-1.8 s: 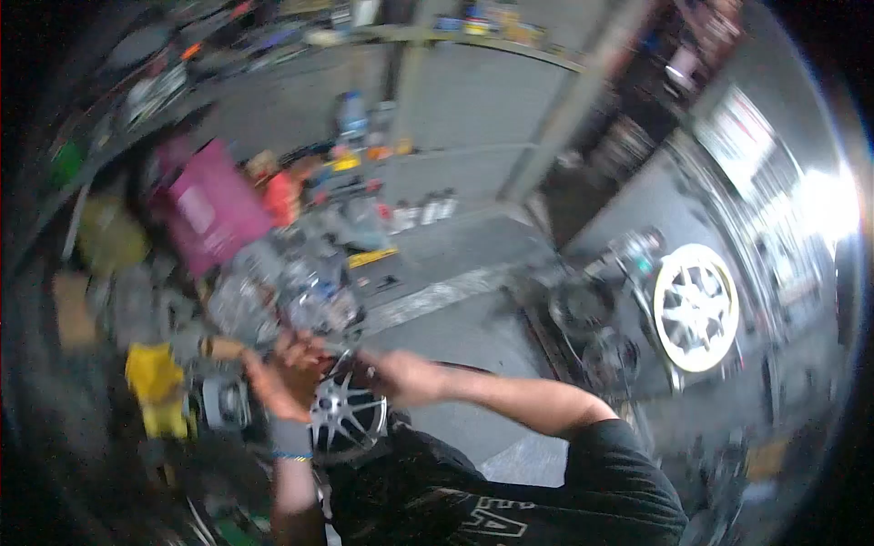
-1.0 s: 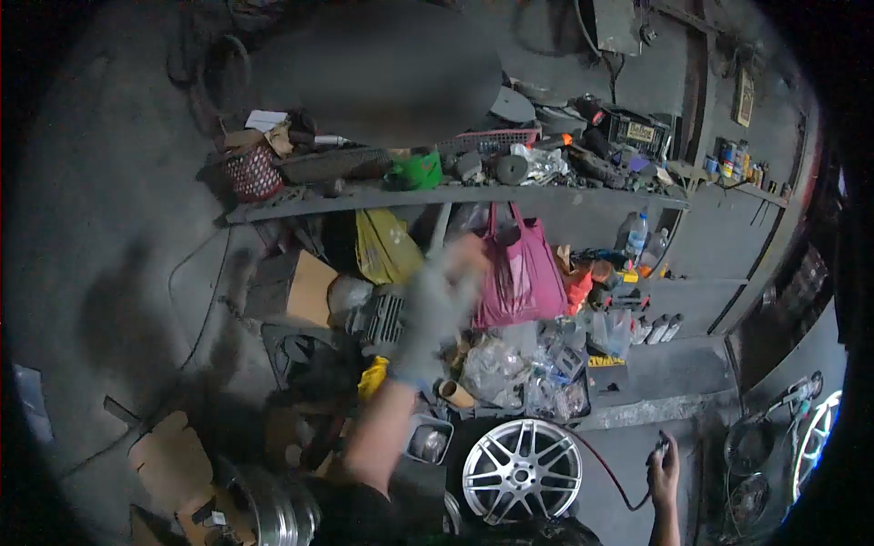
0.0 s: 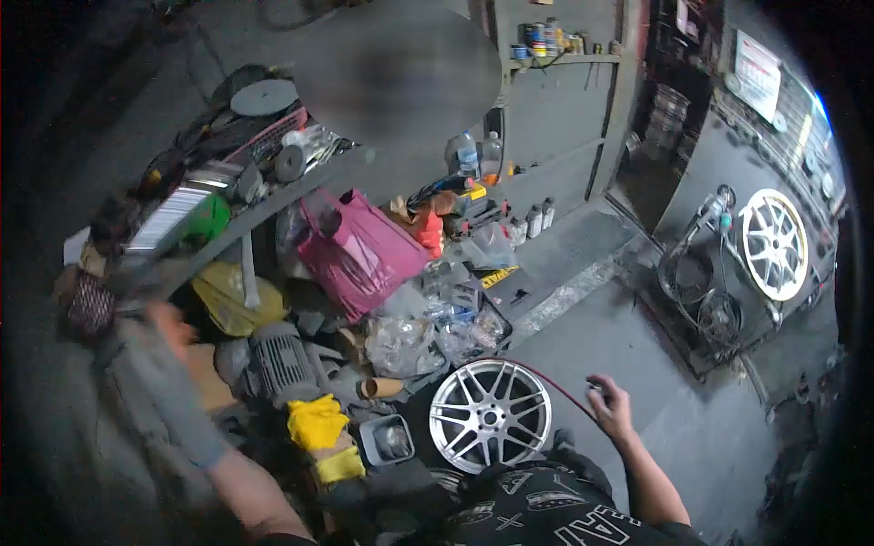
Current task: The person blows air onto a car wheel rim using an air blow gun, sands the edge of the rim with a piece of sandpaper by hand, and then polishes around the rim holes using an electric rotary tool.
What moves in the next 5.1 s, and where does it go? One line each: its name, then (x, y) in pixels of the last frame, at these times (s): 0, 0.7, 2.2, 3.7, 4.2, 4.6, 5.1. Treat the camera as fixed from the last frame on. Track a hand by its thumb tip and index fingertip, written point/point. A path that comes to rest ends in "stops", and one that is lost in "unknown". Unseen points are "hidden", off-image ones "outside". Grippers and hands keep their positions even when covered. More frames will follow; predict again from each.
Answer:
metal air blow gun: (157, 239) (655, 422) hidden (781, 244) (784, 282) (791, 282) (795, 268)
red air hose: (563, 392) (677, 363) (771, 364) (761, 302) (756, 320) (757, 317) (756, 295)
left hand: (187, 320)/(178, 311) (615, 456)/(608, 472) (804, 383)/(797, 372) (740, 314)/(731, 317) (734, 320)/(723, 320) (733, 326)/(721, 327) (733, 312)/(723, 316)
right hand: (589, 393)/(591, 380) (657, 422)/(650, 402) (781, 402)/(776, 390) (777, 240)/(774, 250) (779, 279)/(781, 287) (785, 280)/(787, 289) (791, 264)/(792, 271)

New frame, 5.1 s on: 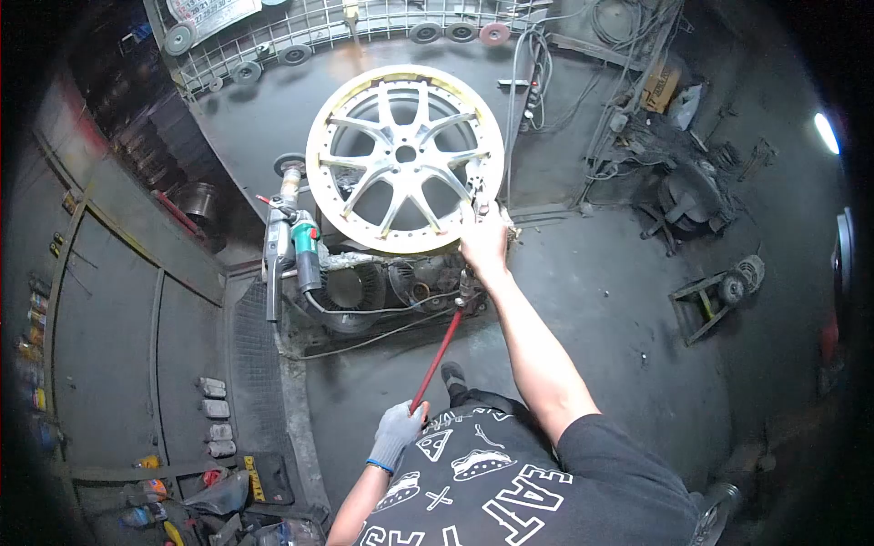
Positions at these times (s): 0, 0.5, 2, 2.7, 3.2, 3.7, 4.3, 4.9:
metal air blow gun: (479, 199) (414, 169) (451, 254) (460, 267) (417, 269) (441, 235) (423, 223) (424, 218)
red air hose: (437, 358) (401, 348) (465, 413) (443, 409) (433, 310) hidden hidden hidden
left hand: (427, 405)/(420, 416) (399, 398)/(393, 407) (438, 449)/(432, 446) (430, 438)/(418, 420) (425, 298)/(413, 281) (445, 247)/(434, 245) (424, 235)/(418, 228) (420, 230)/(417, 221)
right hand: (462, 205)/(475, 205) (398, 185)/(407, 194) (444, 273)/(458, 267) (443, 281)/(459, 286) (420, 303)/(428, 284) (488, 200)/(487, 194) (476, 211)/(470, 197) (471, 216)/(467, 201)

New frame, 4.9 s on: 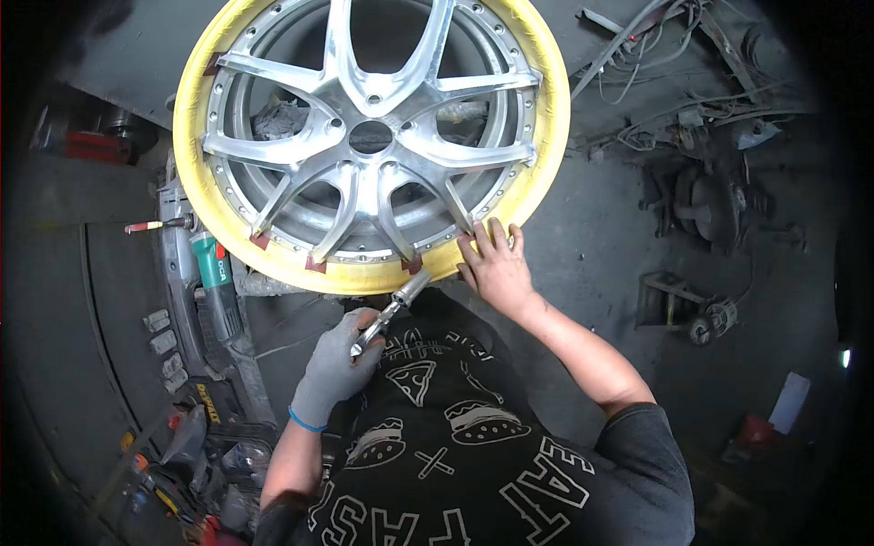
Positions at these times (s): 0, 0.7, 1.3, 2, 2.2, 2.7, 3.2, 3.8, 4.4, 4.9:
metal air blow gun: (388, 313) (375, 315) (376, 320) (365, 328) (354, 339) (336, 341) (329, 339) (329, 343) (266, 353) (254, 353)
small red sandpaper piece: (412, 263) (412, 263) (412, 263) (412, 263) (412, 263) (408, 261) (409, 260) (408, 313) hidden hidden
left hand: (379, 341)/(375, 319) (366, 345)/(363, 320) (366, 350)/(361, 322) (358, 355)/(353, 334) (349, 366)/(343, 346) (329, 367)/(322, 345) (320, 364)/(315, 343) (317, 368)/(315, 346) (262, 380)/(256, 360) (249, 378)/(244, 357)
right hand: (464, 266)/(466, 237) (475, 245)/(484, 245) (475, 252)/(479, 244) (450, 288)/(445, 272) (423, 279)/(418, 269) (416, 272)/(421, 264) (421, 277)/(419, 269) (399, 316)/(418, 311) (340, 282)/(345, 282) (313, 282)/(307, 267)

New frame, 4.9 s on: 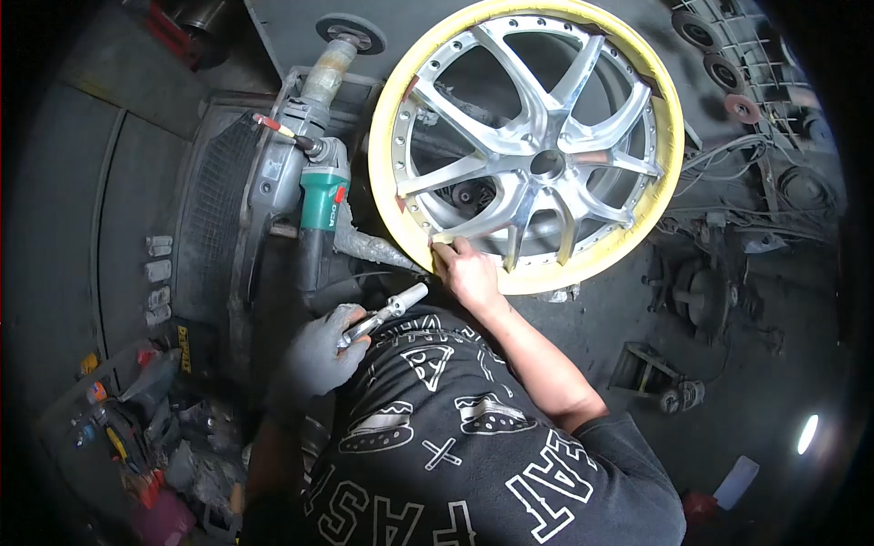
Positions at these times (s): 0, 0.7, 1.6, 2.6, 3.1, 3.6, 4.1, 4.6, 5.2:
metal air blow gun: (381, 315) (370, 313) (353, 287) (338, 273) (367, 243) (377, 238) (383, 228) (407, 250) (368, 229)
small red sandpaper piece: (411, 90) (411, 90) (411, 90) (411, 90) (413, 100) (412, 91) (427, 157) (440, 104) (431, 136)
left hand: (365, 341)/(363, 317) (353, 341)/(350, 315) (344, 322)/(332, 299) (342, 317)/(325, 282) (367, 298)/(345, 258) (374, 285)/(354, 254) (387, 279)/(363, 243) (391, 295)/(381, 261) (365, 278)/(344, 245)
right hand: (440, 262)/(438, 246) (431, 247)/(435, 246) (401, 205)/(408, 201) (425, 212)/(431, 203) (424, 109)/(429, 114) (423, 90)/(432, 97) (452, 150)/(447, 159) (471, 86)/(464, 84) (447, 93)/(438, 104)

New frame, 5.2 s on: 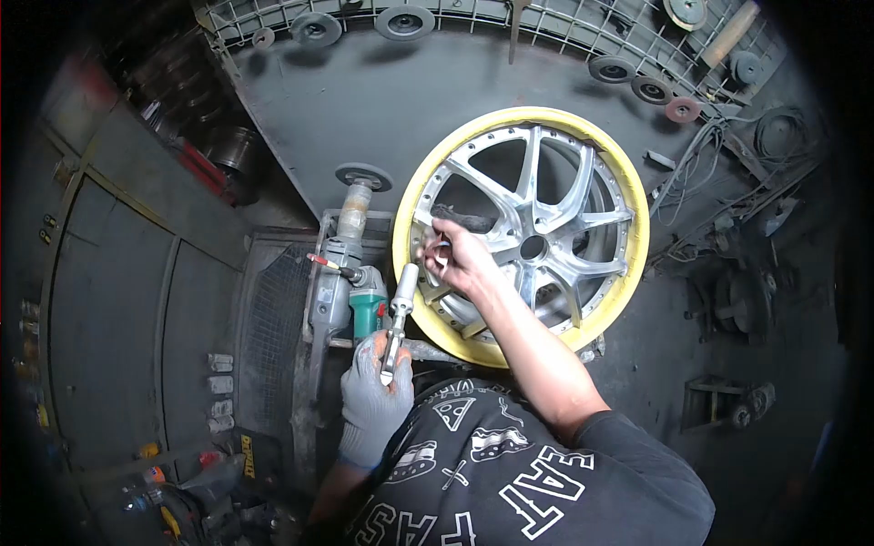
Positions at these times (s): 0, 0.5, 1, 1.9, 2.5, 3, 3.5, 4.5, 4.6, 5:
metal air blow gun: (397, 322) (401, 323) (403, 323) (413, 344) (416, 362) (422, 369) (428, 387) (446, 373) (439, 369) (429, 357)
small red sandpaper piece: hidden (449, 161) (445, 163) (522, 185) hidden hidden hidden hidden hidden hidden
small red sandpaper piece: hidden hidden hidden (536, 123) (537, 134) (534, 131) (530, 196) hidden hidden hidden
left hand: (400, 354)/(383, 334) (403, 357)/(386, 337) (405, 360)/(390, 341) (416, 383)/(396, 363) (421, 399)/(405, 387) (423, 404)/(410, 390) (428, 422)/(419, 410) (440, 402)/(433, 388) (431, 395)/(428, 381) (418, 384)/(423, 373)
right hand: (436, 219)/(432, 229) (449, 161)/(455, 167) (444, 162)/(449, 170) (529, 191)/(530, 193) (536, 134)/(536, 150) (535, 121)/(530, 124) (538, 190)/(532, 208) (606, 242)/(595, 230) (605, 234)/(595, 225) (608, 167)/(608, 170)

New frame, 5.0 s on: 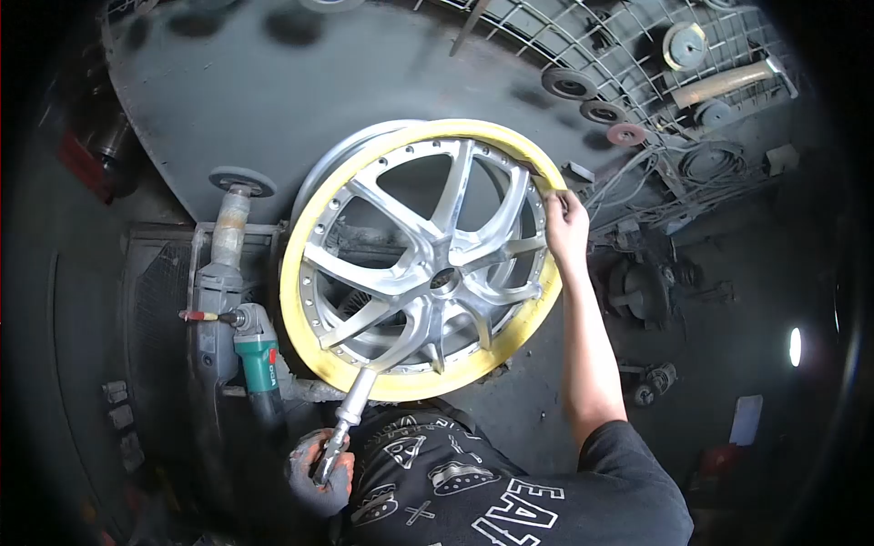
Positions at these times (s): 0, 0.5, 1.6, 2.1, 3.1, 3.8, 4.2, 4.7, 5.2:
metal air blow gun: (344, 426) (368, 439) (433, 474) (430, 470) (432, 469) (435, 444) (429, 433) (425, 439) (450, 461)
small red sandpaper piece: (524, 165) (540, 176) hidden hidden hidden hidden hidden hidden hidden
small red sandpaper piece: hidden hidden (560, 247) (561, 247) (560, 317) (567, 320) hidden hidden hidden
left hand: (341, 460)/(341, 443) (359, 471)/(354, 453) (441, 503)/(433, 494) (436, 499)/(427, 490) (435, 497)/(421, 481) (430, 477)/(442, 467) (427, 454)/(422, 439) (431, 461)/(421, 451) (465, 483)/(440, 478)
right hand: (547, 199)/(545, 200) (548, 187)/(558, 187) (557, 255)/(561, 259) (560, 254)/(566, 255) (562, 327)/(568, 329) (559, 316)/(560, 313) (556, 299)/(557, 291) (541, 296)/(546, 291) (549, 309)/(557, 305)

